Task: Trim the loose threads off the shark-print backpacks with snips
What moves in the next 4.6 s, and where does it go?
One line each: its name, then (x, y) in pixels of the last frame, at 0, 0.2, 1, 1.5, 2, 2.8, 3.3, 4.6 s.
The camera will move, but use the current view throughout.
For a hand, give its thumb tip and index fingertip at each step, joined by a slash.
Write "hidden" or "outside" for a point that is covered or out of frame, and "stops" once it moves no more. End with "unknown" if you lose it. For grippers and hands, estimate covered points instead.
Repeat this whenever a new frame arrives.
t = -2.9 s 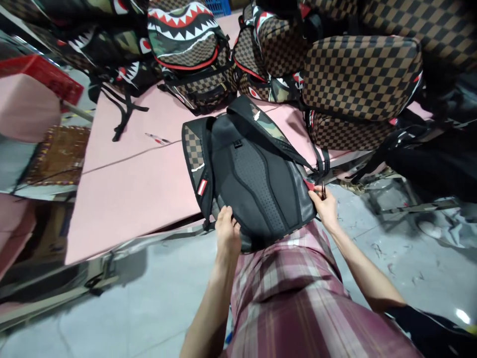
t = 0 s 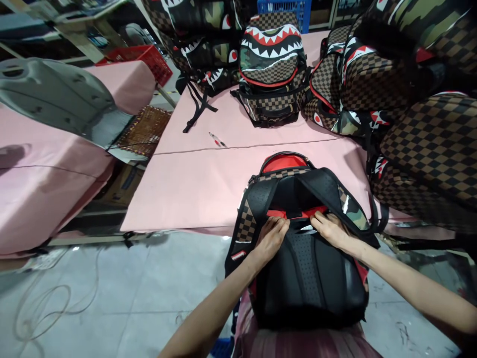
small black thread snips: (307, 229) (307, 227) (312, 227) (331, 182) hidden hidden hidden hidden
left hand: (284, 228)/(288, 221) (284, 230)/(293, 224) (310, 203)/(313, 201) (302, 196)/(302, 197) (298, 198)/(298, 200) (288, 200)/(289, 197) (288, 224)/(292, 224) (288, 224)/(291, 222)
right hand: (318, 220)/(313, 224) (315, 220)/(310, 222) (319, 217)/(310, 214) (329, 186)/(328, 174) (311, 192)/(310, 193) (312, 192)/(308, 189) (307, 210)/(305, 207) (303, 209)/(303, 207)

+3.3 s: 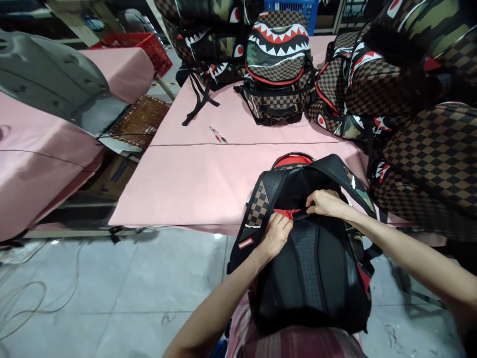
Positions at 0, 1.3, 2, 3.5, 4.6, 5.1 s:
small black thread snips: hidden hidden hidden hidden (305, 189) (354, 214)
left hand: (289, 226)/(293, 226) (290, 226)/(292, 224) (289, 224)/(292, 224) (312, 202)/(307, 202) (248, 155)/(254, 159) (247, 187)/(252, 180)
right hand: (309, 212)/(306, 209) (305, 211)/(305, 209) (305, 210)/(305, 208) (312, 190)/(313, 188) (313, 190)/(304, 185) (350, 215)/(348, 197)

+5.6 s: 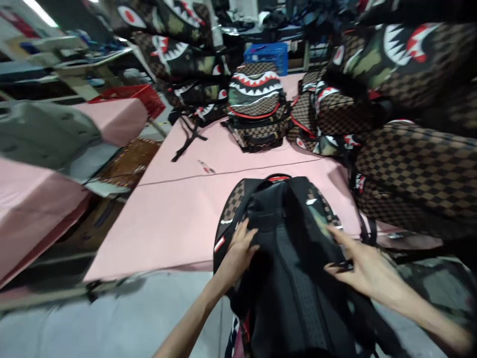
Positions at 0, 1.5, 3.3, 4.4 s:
shark-print checkered backpack: (294, 268) (381, 301) (341, 278) (304, 267)
small black thread snips: (343, 266) (408, 240) (381, 217) (366, 225)
left hand: (256, 243)/(260, 229) (353, 257)/(347, 253) (335, 230)/(339, 219) (233, 228)/(241, 228)
right hand: (330, 261)/(327, 227) (407, 226)/(409, 208) (376, 220)/(369, 213) (363, 216)/(350, 226)

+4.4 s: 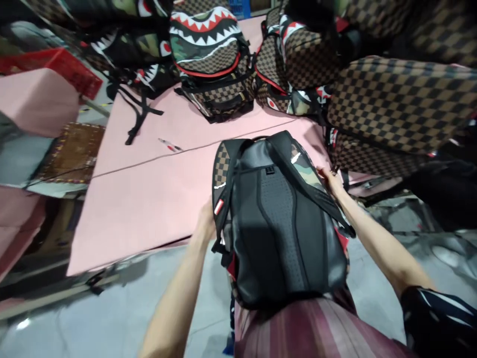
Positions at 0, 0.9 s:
shark-print checkered backpack: (282, 219) (292, 221)
small black thread snips: (335, 173) (376, 258)
left hand: (208, 199)/(217, 198) (232, 267)/(246, 253)
right hand: (331, 165)/(322, 177) (364, 248)/(352, 245)

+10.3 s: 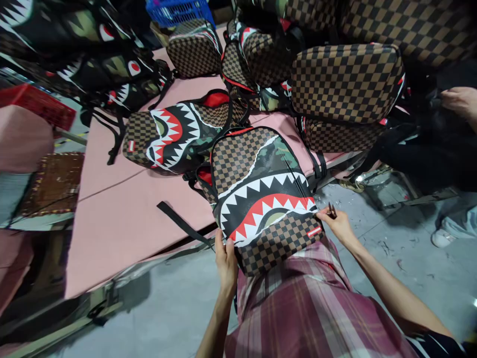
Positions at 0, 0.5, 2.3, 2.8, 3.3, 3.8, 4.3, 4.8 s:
shark-print checkered backpack: (265, 201) (268, 204) hidden hidden (248, 196) stops
small black thread snips: (332, 211) (299, 146) hidden hidden (297, 150) (287, 159) (281, 142) (275, 143)
slim pen: hidden hidden (116, 147) (133, 152) (135, 126) (278, 148) (284, 137) (279, 137)
left hand: (228, 237)/(219, 227) (229, 178)/(216, 166) (125, 130)/(121, 123) (155, 150)/(152, 154) (152, 136)/(158, 147) (274, 161)/(277, 163) (279, 177)/(277, 160) (283, 180)/(276, 162)
right hand: (318, 212)/(318, 216) (293, 150)/(291, 147) unknown

